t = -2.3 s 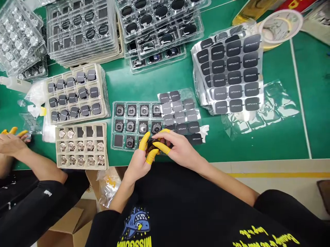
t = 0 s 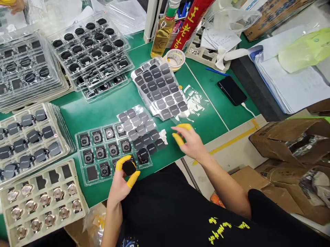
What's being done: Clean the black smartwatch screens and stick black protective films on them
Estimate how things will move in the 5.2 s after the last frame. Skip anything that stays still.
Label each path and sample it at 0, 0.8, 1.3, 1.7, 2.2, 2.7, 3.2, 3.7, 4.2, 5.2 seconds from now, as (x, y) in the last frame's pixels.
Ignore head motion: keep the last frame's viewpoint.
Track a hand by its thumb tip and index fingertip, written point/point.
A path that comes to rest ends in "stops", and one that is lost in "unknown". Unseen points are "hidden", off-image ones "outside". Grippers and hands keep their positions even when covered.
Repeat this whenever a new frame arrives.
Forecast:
black square smartwatch: (129, 167) (132, 170) (127, 174) (123, 173) (115, 176) (119, 177) (112, 181) (112, 181) (116, 180) (119, 179)
small white cleaning cloth: (163, 136) (133, 175) (123, 173) (122, 183) (121, 165) (109, 178) (126, 172) (119, 182) (110, 197) (106, 182)
left hand: (138, 170)/(130, 158) (143, 183)/(133, 158) (137, 188)/(129, 163) (133, 188)/(125, 159) (124, 192)/(117, 162) (127, 195)/(122, 161) (120, 203)/(114, 165) (123, 200)/(115, 166) (126, 198)/(120, 165) (128, 194)/(121, 164)
right hand: (177, 132)/(174, 126) (145, 171)/(136, 174) (132, 167)/(126, 170) (132, 178)/(127, 183) (127, 161)/(126, 163) (117, 172)/(113, 173) (133, 166)/(128, 169) (125, 176)/(127, 178) (118, 192)/(115, 195) (115, 176)/(111, 178)

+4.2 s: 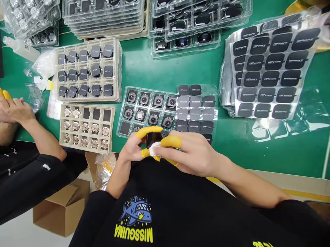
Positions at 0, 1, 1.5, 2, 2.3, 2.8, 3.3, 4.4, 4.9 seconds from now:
black square smartwatch: (154, 140) (152, 141) (150, 139) (153, 141) (152, 137) (152, 139) (146, 138) (150, 138) (144, 136)
small white cleaning cloth: (155, 149) (149, 135) (167, 137) (162, 136) (151, 145) (159, 135) (171, 139) (150, 147) (166, 131)
left hand: (160, 159)/(161, 130) (159, 158)/(158, 131) (152, 158)/(153, 127) (158, 164)/(157, 128) (158, 162)/(158, 129) (155, 159)/(156, 128) (148, 135)/(147, 121) (155, 162)/(155, 128) (149, 152)/(147, 126)
right hand: (161, 150)/(154, 151) (157, 136)/(150, 136) (169, 135)/(164, 136) (165, 137)/(162, 137) (158, 144)/(152, 144) (163, 135)/(157, 135) (176, 136)/(169, 140) (157, 146)/(148, 147) (169, 129)/(165, 131)

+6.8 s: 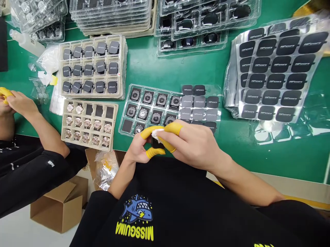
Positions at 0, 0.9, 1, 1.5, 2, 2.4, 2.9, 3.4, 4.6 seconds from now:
small white cleaning cloth: (157, 134) (154, 147) (155, 137) (162, 131) (162, 143) (157, 144) (179, 147) (157, 154) (163, 150)
right hand: (166, 135)/(159, 136) (161, 149)/(154, 148) (163, 139)/(157, 138) (169, 134)/(164, 133) (163, 144)/(159, 142) (160, 145)/(155, 143) (180, 147)/(174, 149) (163, 153)/(156, 154) (167, 151)/(161, 151)

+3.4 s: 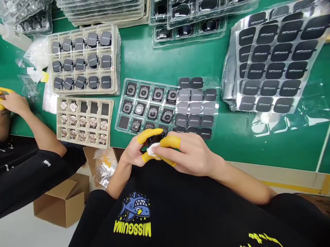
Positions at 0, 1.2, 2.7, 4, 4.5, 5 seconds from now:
small white cleaning cloth: (153, 150) (159, 146) (148, 142) (164, 135) (163, 160) (164, 141)
left hand: (158, 160)/(157, 131) (162, 153)/(160, 129) (153, 149)/(158, 131) (155, 164)/(155, 130) (151, 158)/(151, 129) (155, 161)/(154, 130)
right hand: (158, 149)/(152, 150) (163, 147)/(157, 147) (153, 140)/(147, 142) (166, 134)/(162, 136) (165, 155)/(160, 155) (167, 141)/(160, 142)

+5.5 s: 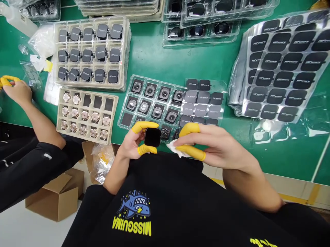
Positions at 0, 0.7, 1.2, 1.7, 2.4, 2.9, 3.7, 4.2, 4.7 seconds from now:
black square smartwatch: (152, 137) (157, 139) (153, 137) (159, 141) (151, 132) (162, 120) (178, 90) (178, 91) (181, 94)
small white cleaning cloth: (176, 148) (166, 135) (179, 143) (161, 153) (223, 127) (241, 127) (268, 128) stops
partly used sheet of black protective films: (203, 108) (203, 108) (203, 108) (203, 108) (203, 108) (203, 108) (195, 121) (192, 126) (193, 129)
left hand: (155, 157)/(155, 127) (160, 159)/(161, 127) (157, 157)/(157, 126) (159, 161)/(164, 132) (153, 148)/(152, 123) (165, 131)/(162, 110) (187, 94)/(178, 83) (185, 97)/(177, 87) (186, 99)/(181, 90)
right hand: (178, 146)/(172, 148) (169, 136)/(162, 135) (180, 146)/(173, 147) (167, 153)/(160, 154) (223, 127)/(222, 125) (237, 114)/(247, 103) (188, 110)/(212, 84) (179, 110)/(193, 85) (177, 110)/(190, 87)

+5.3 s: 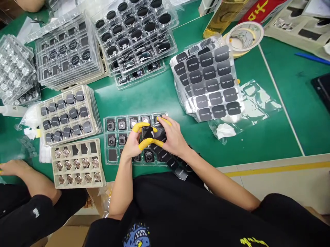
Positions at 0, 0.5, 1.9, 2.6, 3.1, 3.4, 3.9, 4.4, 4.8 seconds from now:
black square smartwatch: (147, 133) (150, 130) (139, 149) (134, 151) (136, 145) (135, 144) (138, 140) (140, 150) (136, 145)
left hand: (152, 141)/(149, 126) (151, 138)/(152, 125) (144, 161)/(140, 140) (132, 161)/(137, 142) (133, 154)/(138, 137) (133, 153)/(138, 136) (141, 147)/(139, 132) (143, 160)/(140, 141) (138, 153)/(138, 138)
right hand: (151, 139)/(155, 117) (151, 139)/(157, 118) (156, 140)/(156, 136) (153, 145)/(155, 147) (152, 146)/(153, 144) (153, 141)/(152, 136) (156, 135)/(155, 139) (158, 131)/(158, 135) (156, 141)/(156, 144)

